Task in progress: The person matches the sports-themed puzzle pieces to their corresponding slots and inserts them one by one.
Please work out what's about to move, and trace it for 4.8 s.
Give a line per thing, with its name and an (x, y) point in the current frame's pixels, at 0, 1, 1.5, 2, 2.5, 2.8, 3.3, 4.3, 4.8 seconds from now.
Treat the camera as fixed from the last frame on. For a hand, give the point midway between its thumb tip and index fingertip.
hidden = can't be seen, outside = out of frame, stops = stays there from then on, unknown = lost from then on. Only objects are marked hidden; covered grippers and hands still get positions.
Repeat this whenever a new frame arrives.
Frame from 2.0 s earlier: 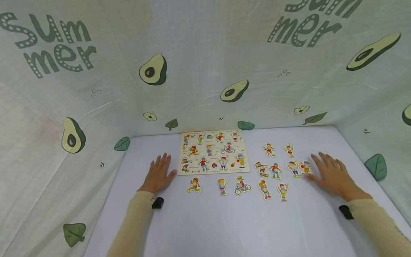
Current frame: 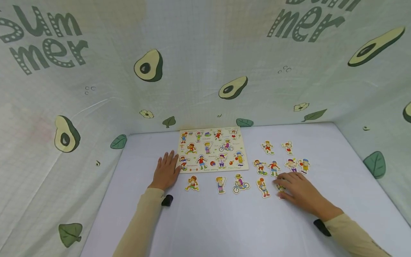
puzzle piece of child in green top with racket: (281, 188) (281, 189) (282, 189) (283, 189) (280, 185) (274, 176) (260, 166) (233, 148) (226, 146)
right hand: (279, 192) (278, 191) (283, 193) (286, 193) (282, 185) (277, 176) (263, 165) (234, 149) (227, 147)

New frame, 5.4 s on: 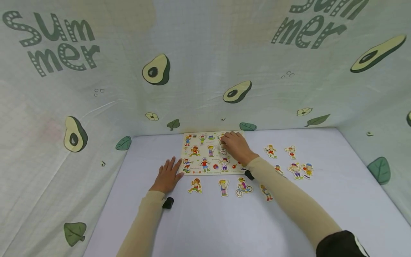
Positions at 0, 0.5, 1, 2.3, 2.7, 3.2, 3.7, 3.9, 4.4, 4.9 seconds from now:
puzzle piece of child in green top with racket: (223, 146) (217, 144) (212, 142) (201, 141) stops
right hand: (223, 146) (217, 145) (212, 143) (202, 141) (201, 140) (202, 139) (220, 140) (229, 143) (247, 155) (263, 171)

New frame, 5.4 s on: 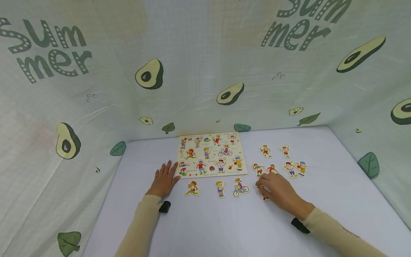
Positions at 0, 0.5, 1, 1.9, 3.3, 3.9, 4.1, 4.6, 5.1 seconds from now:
puzzle piece of child with orange ball: (263, 191) (263, 191) (263, 191) (248, 172) (220, 152) (211, 147) (208, 148) (202, 145) (197, 143)
right hand: (261, 192) (263, 197) (264, 196) (248, 177) (219, 154) (210, 148) (208, 148) (200, 146) (195, 144)

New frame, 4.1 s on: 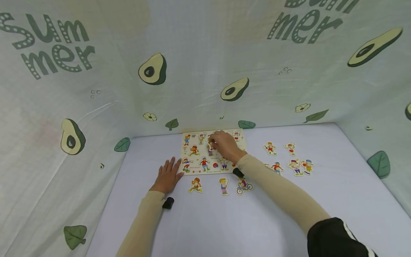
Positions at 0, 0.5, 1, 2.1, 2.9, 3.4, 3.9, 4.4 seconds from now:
puzzle piece of child with orange ball: (211, 145) (205, 142) (200, 140) (189, 139) stops
right hand: (211, 145) (204, 142) (198, 140) (189, 140) (186, 139) (185, 139) (191, 137) (214, 143)

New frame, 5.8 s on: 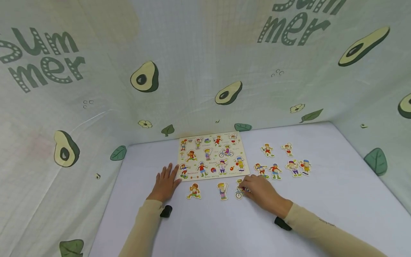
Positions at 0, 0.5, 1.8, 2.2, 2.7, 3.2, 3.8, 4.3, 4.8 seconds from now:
puzzle piece of child riding a bicycle: (243, 190) (244, 189) (239, 165) (232, 155) (228, 152) stops
right hand: (243, 194) (243, 193) (239, 169) (233, 158) (229, 154) (227, 152) (226, 153) (229, 156) (228, 182)

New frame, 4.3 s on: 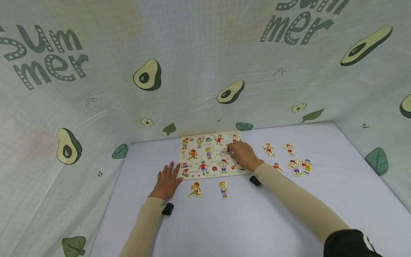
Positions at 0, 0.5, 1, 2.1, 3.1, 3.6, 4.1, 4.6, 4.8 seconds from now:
puzzle piece of child in purple with bat: (224, 190) (224, 190) (224, 190) (223, 177) (214, 156) (209, 153) stops
right hand: (231, 155) (230, 180) (226, 194) (222, 180) (214, 157) (210, 154) stops

